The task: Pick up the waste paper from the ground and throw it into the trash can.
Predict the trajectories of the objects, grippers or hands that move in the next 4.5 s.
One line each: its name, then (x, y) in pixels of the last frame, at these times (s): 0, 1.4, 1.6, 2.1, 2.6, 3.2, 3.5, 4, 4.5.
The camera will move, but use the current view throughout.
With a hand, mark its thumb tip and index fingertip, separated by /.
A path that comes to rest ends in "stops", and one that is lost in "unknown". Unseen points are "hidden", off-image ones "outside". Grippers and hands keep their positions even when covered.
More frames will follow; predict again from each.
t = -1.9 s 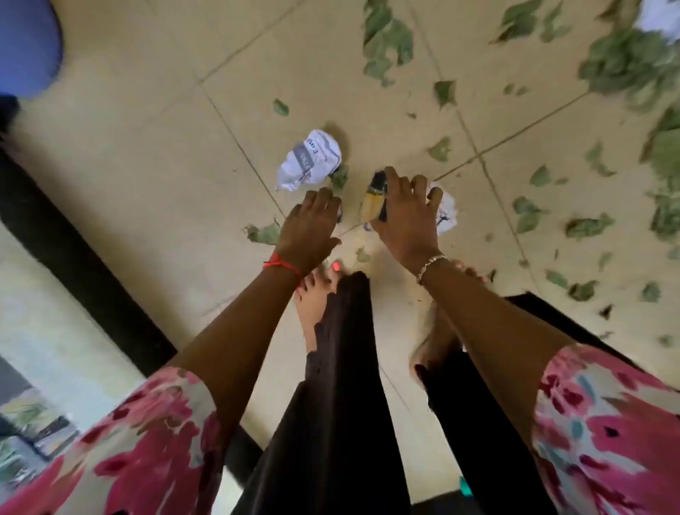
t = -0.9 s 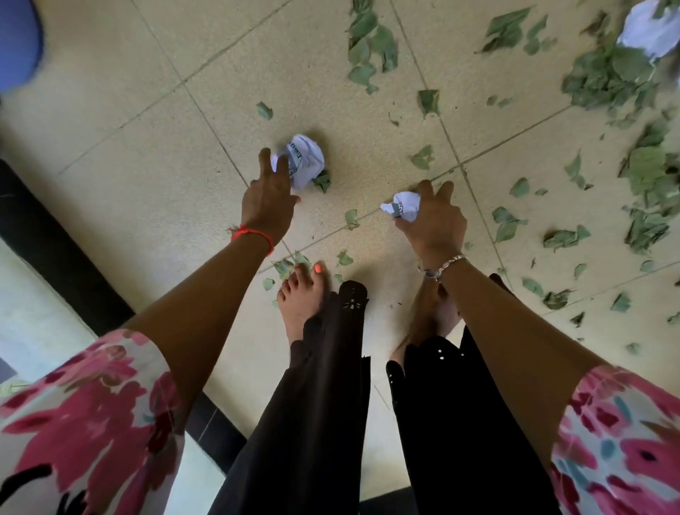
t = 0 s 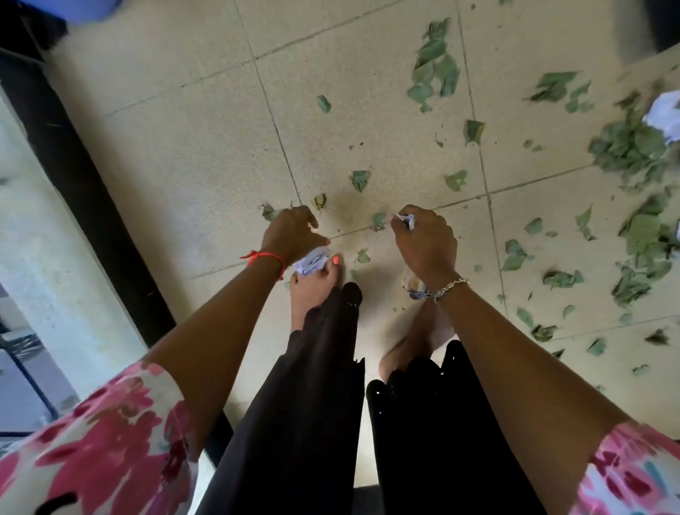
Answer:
crumpled paper with grey print: (312, 260) outside outside outside hidden hidden hidden hidden hidden
crumpled white printed paper: (406, 221) hidden hidden outside hidden hidden hidden hidden hidden
left hand: (329, 236)/(313, 228) outside outside outside outside outside outside outside outside

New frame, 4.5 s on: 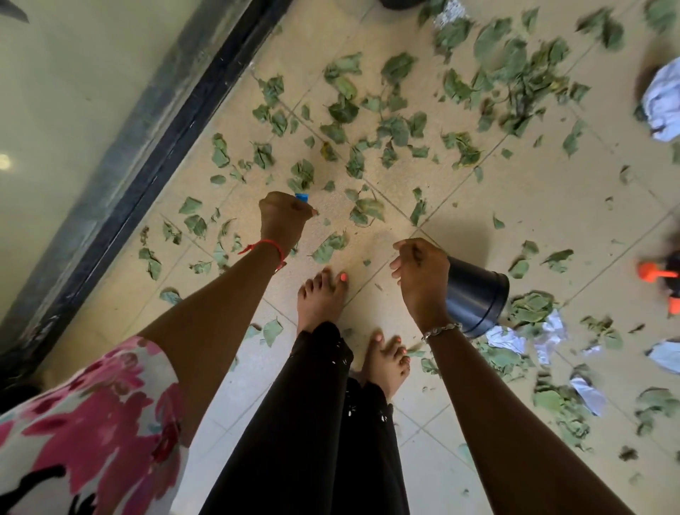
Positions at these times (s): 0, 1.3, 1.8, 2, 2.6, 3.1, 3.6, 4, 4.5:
crumpled white paper piece: (506, 339) (512, 344) (527, 355) (543, 362) (542, 356) (544, 356) (567, 344) (572, 343) (586, 373)
creased white paper piece: (549, 334) (553, 341) (586, 387) (573, 411) (558, 431) (557, 400) (606, 391) (593, 401) (602, 421)
narrow white paper piece: (588, 395) (588, 395) (597, 405) (583, 391) (558, 383) (582, 352) (605, 363) (587, 365) hidden
flattened white paper: (666, 356) (666, 356) (666, 356) (666, 356) (666, 356) (666, 356) (673, 358) (623, 349) (617, 372)
left hand: (321, 226)/(312, 228) (497, 371)/(506, 360) (534, 360)/(534, 362) (561, 363)/(566, 353) (569, 344)/(559, 360) (570, 360)/(567, 363) (582, 337)/(603, 362) (594, 342)/(618, 360) (642, 356)/(652, 375)
right hand: (406, 245)/(392, 247) (533, 368)/(533, 350) (580, 396)/(589, 393) (613, 420)/(606, 407) (600, 406)/(606, 397) (605, 353)/(604, 355) (679, 373)/(672, 369) (649, 369)/(654, 368) outside/(647, 383)

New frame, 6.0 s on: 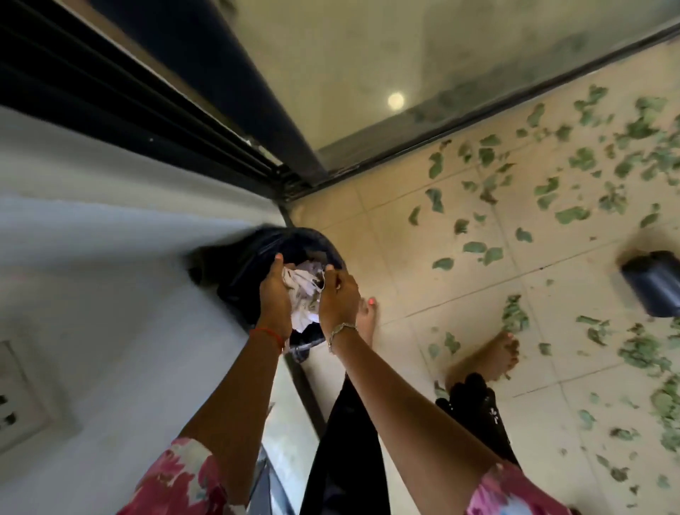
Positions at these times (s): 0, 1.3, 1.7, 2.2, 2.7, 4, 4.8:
left hand: (278, 250)/(294, 265) outside outside outside outside outside outside
right hand: (331, 270)/(320, 282) outside outside outside outside outside outside

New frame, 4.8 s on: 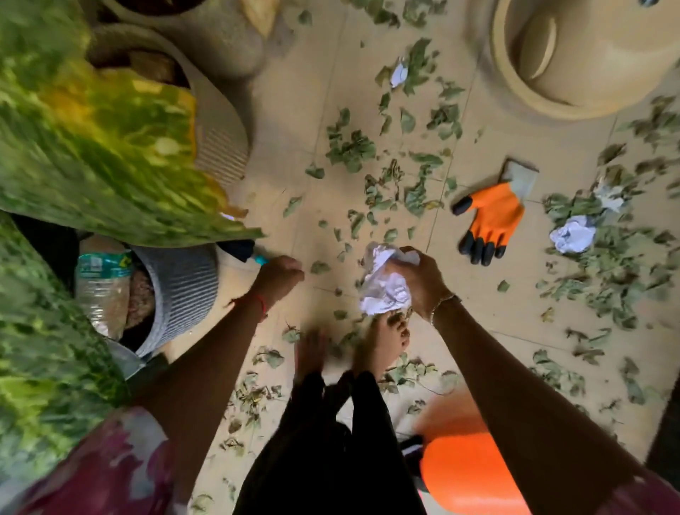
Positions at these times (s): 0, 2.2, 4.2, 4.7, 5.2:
large crumpled white paper: (384, 285) (563, 200) hidden hidden (475, 95)
crumpled white paper ball: (573, 235) (573, 235) (628, 233) (609, 219) (632, 181)
left hand: (304, 268)/(299, 264) (610, 195)/(562, 205) unknown
right hand: (381, 263)/(386, 266) (624, 243)/(615, 244) (621, 189)/(620, 196) (634, 194)/(631, 196) (646, 140)/(636, 145)

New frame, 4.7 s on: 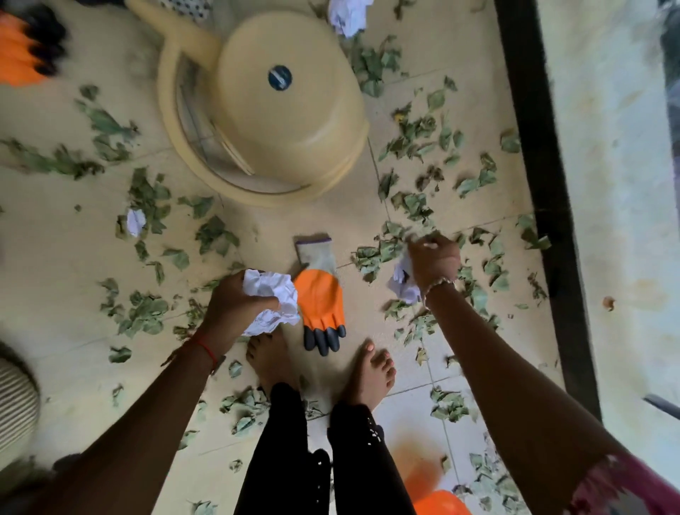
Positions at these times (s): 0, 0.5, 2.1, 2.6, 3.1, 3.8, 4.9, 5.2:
large crumpled white paper: hidden (179, 260) hidden (66, 189) (34, 171) outside outside hidden
crumpled white paper ball: (405, 278) (383, 267) (210, 54) (90, 121) (91, 121) outside outside hidden
off-white torn paper scrap: hidden hidden (189, 43) (64, 109) (66, 106) hidden hidden hidden
crumpled white paper wad: (348, 15) (348, 15) (348, 15) hidden hidden hidden outside hidden
right hand: (412, 244)/(413, 244) (372, 221)/(372, 222) (164, 6)/outside (54, 91)/(25, 86) (54, 92)/(39, 90) outside outside unknown

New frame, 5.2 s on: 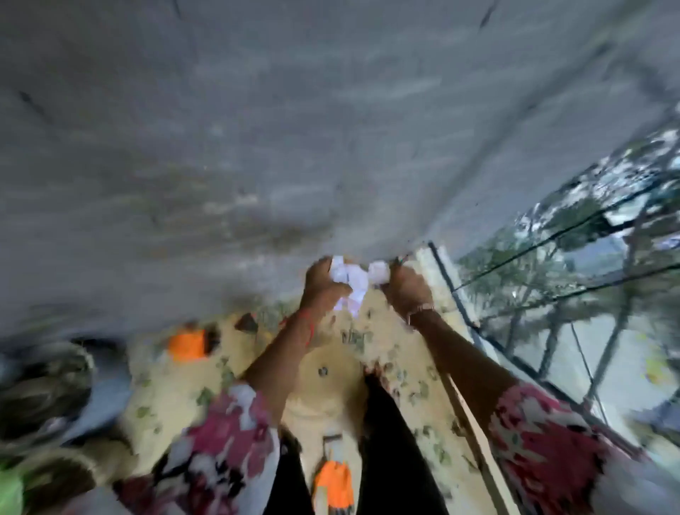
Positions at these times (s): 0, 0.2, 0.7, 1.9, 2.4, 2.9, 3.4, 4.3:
large crumpled white paper: (348, 284) (379, 331) outside hidden hidden hidden hidden hidden
crumpled white paper wad: (378, 273) (438, 305) outside hidden hidden hidden hidden hidden
left hand: (348, 294)/(345, 277) (375, 343)/(372, 315) outside unknown
right hand: (380, 284)/(388, 274) (440, 329)/(451, 316) outside unknown

